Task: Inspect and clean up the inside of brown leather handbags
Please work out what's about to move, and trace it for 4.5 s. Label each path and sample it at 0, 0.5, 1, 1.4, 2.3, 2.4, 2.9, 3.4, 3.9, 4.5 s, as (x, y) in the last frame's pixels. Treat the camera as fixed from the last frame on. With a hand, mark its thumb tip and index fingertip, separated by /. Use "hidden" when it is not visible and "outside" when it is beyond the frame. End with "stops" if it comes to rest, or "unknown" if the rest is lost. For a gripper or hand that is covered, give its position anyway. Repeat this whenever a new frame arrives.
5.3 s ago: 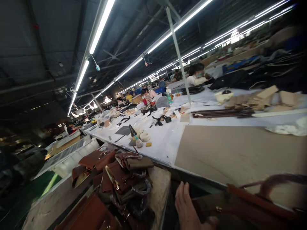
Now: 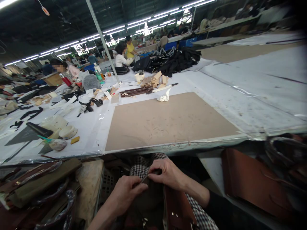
brown leather handbag: (161, 204) (161, 197) (158, 199) (168, 202) (170, 196) (169, 196) (167, 192) (168, 192) stops
left hand: (146, 185)/(142, 194) (149, 180)/(147, 187) (149, 178)/(152, 178) (147, 190)/(158, 175) (157, 179)/(153, 177) (157, 178)/(153, 177) (152, 174)/(151, 172) (150, 173)/(147, 176) (151, 169)/(147, 173) (152, 167)/(150, 166)
right hand: (150, 175)/(149, 176) (164, 177)/(159, 156) (198, 217)/(194, 174) (198, 197)/(188, 172) (189, 185)/(186, 188) (189, 183)/(185, 186) (186, 180)/(185, 185) (188, 179)/(184, 183) (187, 178)/(185, 183) (187, 181)/(176, 177)

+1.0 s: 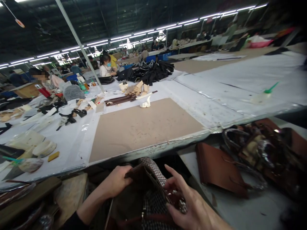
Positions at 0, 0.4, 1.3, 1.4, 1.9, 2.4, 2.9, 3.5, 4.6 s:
brown leather handbag: (139, 198) (147, 198) (149, 193) (149, 192) (147, 190) (147, 190) (148, 190) (149, 189) (151, 194)
left hand: (131, 180)/(133, 180) (129, 192)/(139, 175) (138, 179)/(135, 178) (138, 179)/(135, 178) (134, 176)/(133, 174) (133, 175)/(130, 178) (134, 171)/(129, 176) (135, 170)/(132, 169) (133, 179)/(136, 179)
right hand: (170, 204)/(166, 167) (172, 187)/(163, 167) (164, 179)/(162, 182) (164, 177)/(162, 181) (163, 174)/(162, 180) (163, 174)/(161, 178) (163, 173)/(162, 178) (161, 175)/(154, 174) (146, 179)/(144, 179)

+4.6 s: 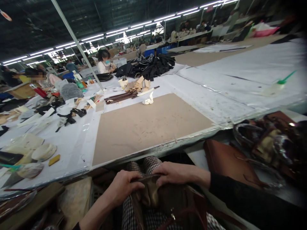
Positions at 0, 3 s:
brown leather handbag: (166, 203) (172, 193)
left hand: (143, 186)/(146, 185) (164, 185)/(162, 180)

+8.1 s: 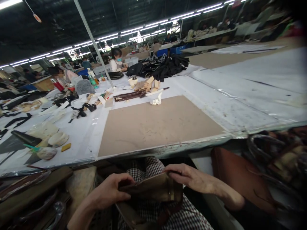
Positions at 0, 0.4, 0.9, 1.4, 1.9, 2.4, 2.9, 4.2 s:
brown leather handbag: (150, 197) (148, 190) (147, 190) (151, 188) (151, 188) (153, 189) (155, 187) (152, 195)
left hand: (128, 199)/(136, 190) (137, 175)/(137, 176) (139, 175)/(142, 168) (142, 169)/(144, 170) (141, 169)/(143, 171) (141, 172)/(144, 175) (143, 167)/(143, 169) (144, 174)/(142, 172)
right hand: (171, 174)/(164, 178) (156, 171)/(151, 167) (153, 171)/(149, 170) (155, 170)/(151, 168) (154, 168)/(151, 169) (153, 168)/(150, 166) (153, 167)/(149, 164) (146, 175)/(148, 178)

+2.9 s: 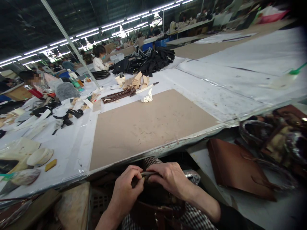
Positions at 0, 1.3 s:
brown leather handbag: (156, 201) (155, 213)
left hand: (140, 179)/(141, 182) (142, 188)/(139, 186)
right hand: (152, 176)/(147, 173) (144, 189)/(147, 191)

